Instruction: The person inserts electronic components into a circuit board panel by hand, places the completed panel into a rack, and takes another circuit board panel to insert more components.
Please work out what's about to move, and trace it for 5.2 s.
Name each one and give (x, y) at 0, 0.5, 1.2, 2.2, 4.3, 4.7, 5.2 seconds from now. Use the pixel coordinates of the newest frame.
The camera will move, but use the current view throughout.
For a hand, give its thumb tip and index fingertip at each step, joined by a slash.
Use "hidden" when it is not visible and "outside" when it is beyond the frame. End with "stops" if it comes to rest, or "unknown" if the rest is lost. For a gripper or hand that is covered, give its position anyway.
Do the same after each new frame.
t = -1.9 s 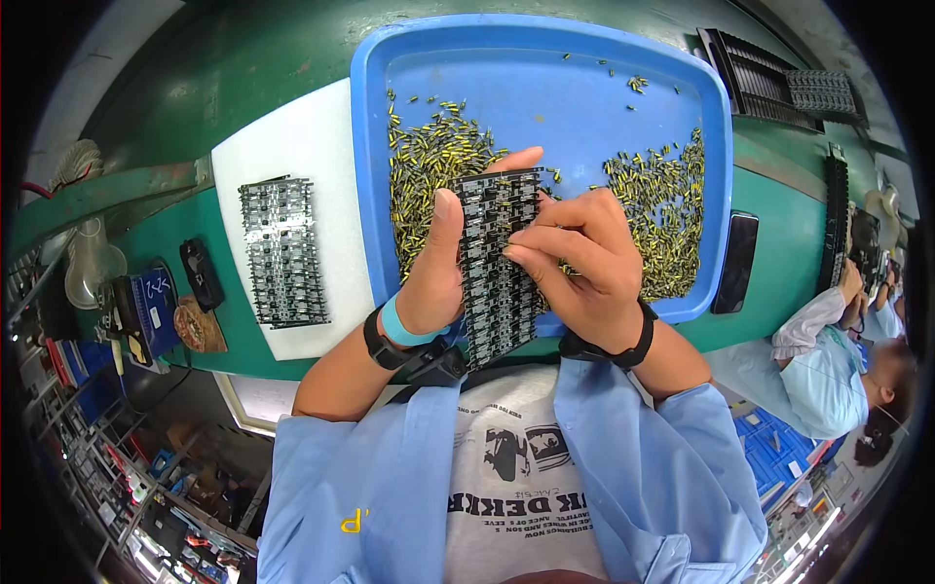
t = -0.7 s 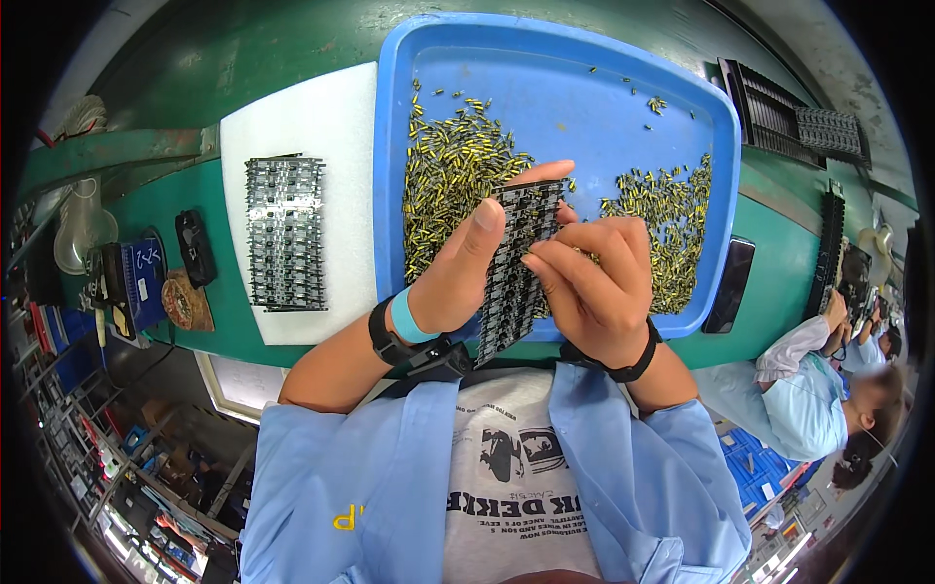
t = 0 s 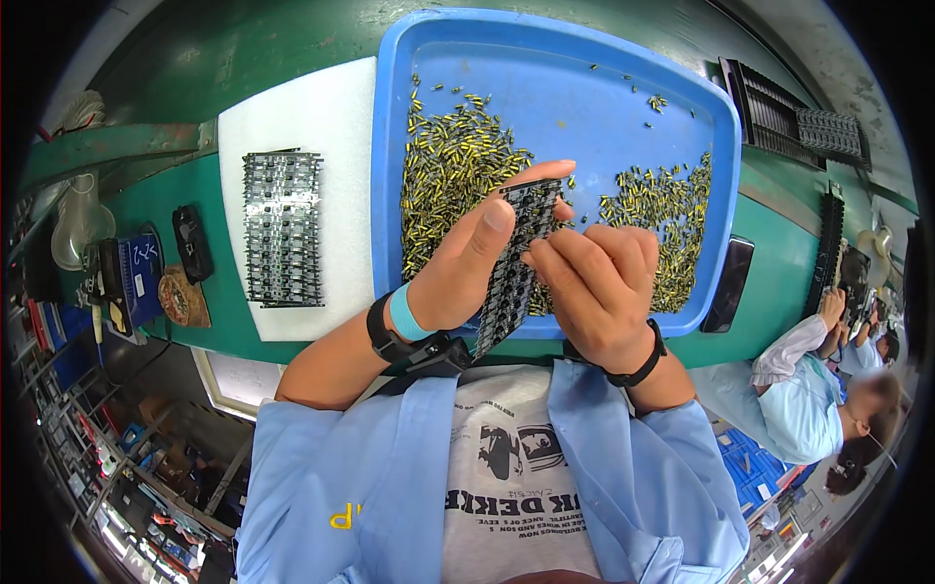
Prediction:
black circuit board panel: (514, 266) (510, 266) (498, 255) (480, 249) (505, 258) stops
left hand: (495, 203)/(559, 172) (469, 160)/(572, 164) (440, 139)/(548, 148) (390, 144)/(513, 115) (457, 150)/(551, 154) stops
right hand: (534, 263)/(539, 249) (532, 259)/(532, 240) (541, 254)/(524, 217) (523, 271)/(507, 241) (533, 257)/(526, 241) stops

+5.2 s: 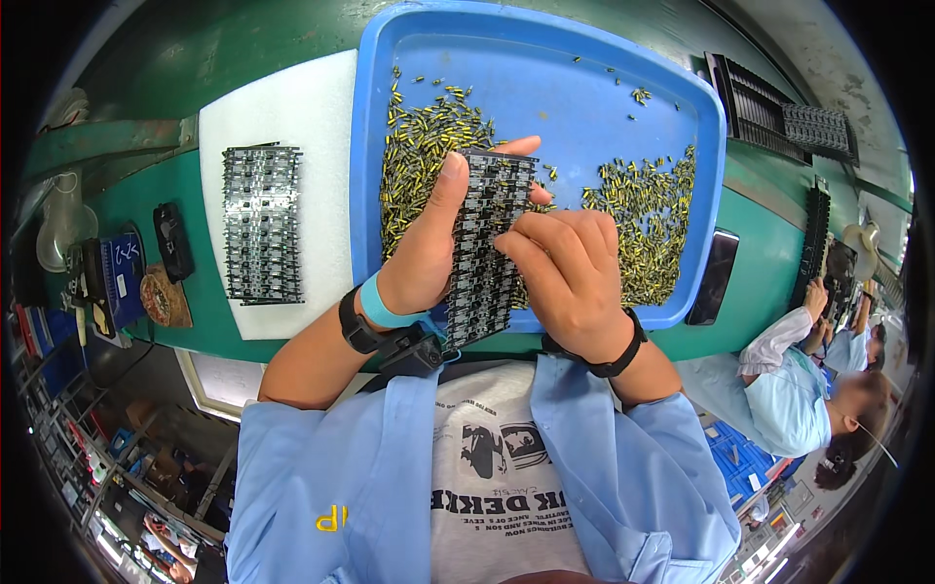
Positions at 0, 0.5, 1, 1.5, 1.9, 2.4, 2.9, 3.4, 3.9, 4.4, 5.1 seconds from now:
black circuit board panel: (486, 248) (482, 245) (477, 242) (479, 247) (475, 246) (449, 226) (450, 218) (456, 223) (466, 227) (470, 229) (477, 232)
right hand: (524, 260)/(503, 238) (521, 262)/(500, 240) (509, 260)/(490, 240) (511, 252)/(496, 219) (512, 251)/(495, 213) (505, 252)/(498, 248) (539, 216)/(539, 196) (532, 220)/(528, 207) (525, 225)/(526, 216) (497, 261)/(499, 250) (494, 262)/(497, 251)

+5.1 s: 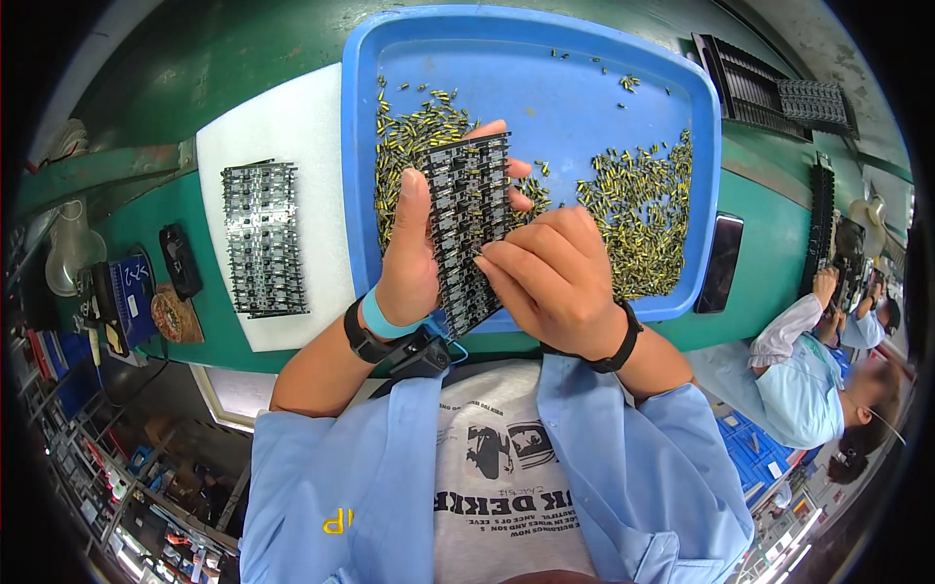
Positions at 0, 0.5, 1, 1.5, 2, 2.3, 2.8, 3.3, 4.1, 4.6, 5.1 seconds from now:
black circuit board panel: (469, 234) (466, 234) (439, 219) (434, 217) (431, 213) (437, 215) (443, 224) (454, 225) (455, 227) (433, 216) (432, 215)
small black and yellow capacitor: hidden hidden hidden hidden (512, 212) (512, 211) (494, 230) hidden hidden hidden hidden
left hand: (396, 159)/(494, 129) (381, 166)/(492, 131) (355, 145)/(467, 112) (350, 142)/(447, 103) (350, 138)/(447, 102) (355, 139)/(455, 104) (364, 142)/(464, 114) (373, 142)/(480, 118) (373, 148)/(477, 120) (351, 140)/(458, 105) (349, 144)/(448, 100)
right hand: (490, 262)/(491, 251) (483, 259)/(506, 249) (506, 232)/(528, 224) (503, 271)/(500, 266) (522, 218)/(519, 209) (518, 221)/(511, 203) (505, 237)/(505, 220) (488, 267)/(480, 254) (492, 275)/(472, 257) (513, 259)/(507, 230) (503, 248)/(499, 237)

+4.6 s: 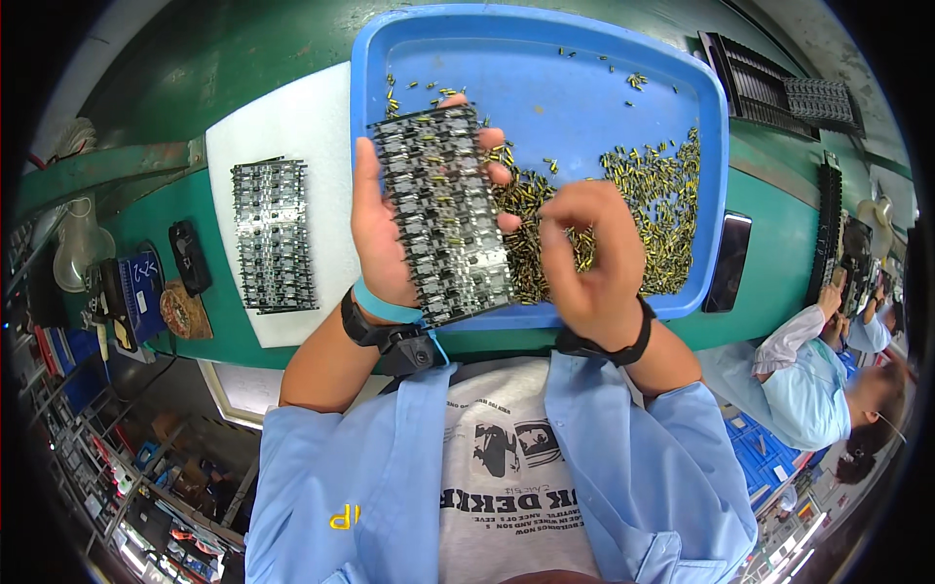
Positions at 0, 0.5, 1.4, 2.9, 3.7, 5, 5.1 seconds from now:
small black and yellow capacitor: hidden hidden (534, 191) (488, 255) (475, 266) hidden hidden
left hand: (362, 138)/(467, 103) (359, 142)/(457, 98) (378, 142)/(472, 107) (387, 141)/(476, 111) (382, 149)/(470, 112) (353, 140)/(464, 102) (355, 138)/(470, 104)
right hand: (523, 257)/(517, 227) (512, 245)/(508, 234) (542, 201)/(543, 182) (507, 259)/(508, 243) (488, 276)/(485, 271) (522, 241)/(519, 237) (520, 241)/(516, 236)

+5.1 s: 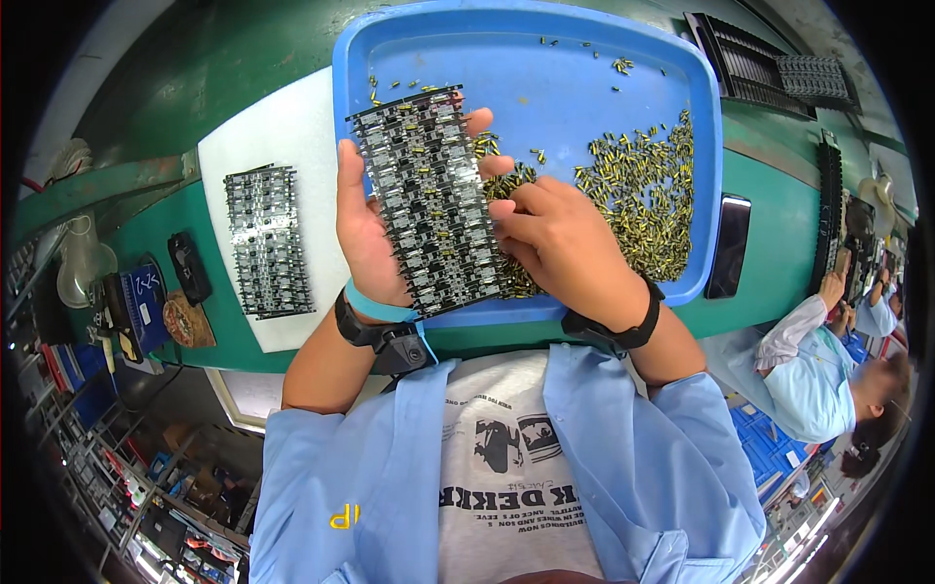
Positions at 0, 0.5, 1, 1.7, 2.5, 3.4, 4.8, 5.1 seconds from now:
right hand: (512, 235)/(506, 229) (521, 206)/(512, 194) (515, 211)/(508, 204) (479, 261)/(481, 256) (485, 262)/(482, 259) (474, 257)/(510, 237) (525, 250)/(520, 246) (527, 223)/(520, 206)

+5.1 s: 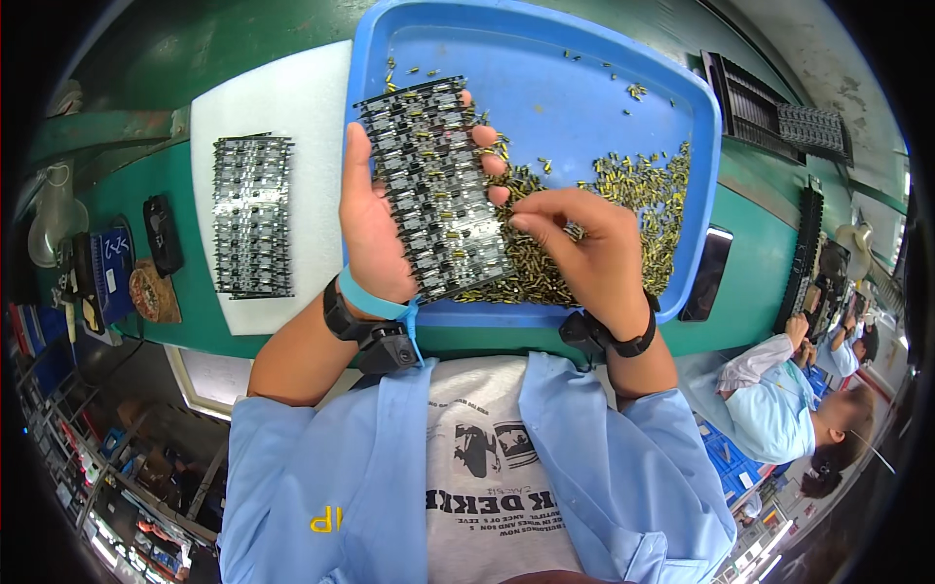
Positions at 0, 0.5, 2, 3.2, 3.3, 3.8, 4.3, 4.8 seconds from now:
black circuit board panel: (434, 187) (436, 186) (440, 188) (408, 172) (415, 167) (501, 291) (448, 212) (437, 201)
small black and yellow capacitor: (508, 215) (524, 203) hidden hidden hidden hidden hidden hidden
left hand: (346, 122)/(466, 100) (351, 123)/(465, 104) (358, 119)/(472, 109) (301, 129)/(415, 79) (299, 127)/(416, 73) (422, 156)/(505, 218) (429, 138)/(536, 194) (461, 121)/(550, 169)
right hand: (526, 229)/(522, 212) (532, 215)/(526, 195) (492, 269)/(474, 261) (492, 250)/(486, 238) (502, 224)/(493, 231) (583, 241)/(590, 262) (482, 202)/(488, 189) (500, 173)/(499, 161)

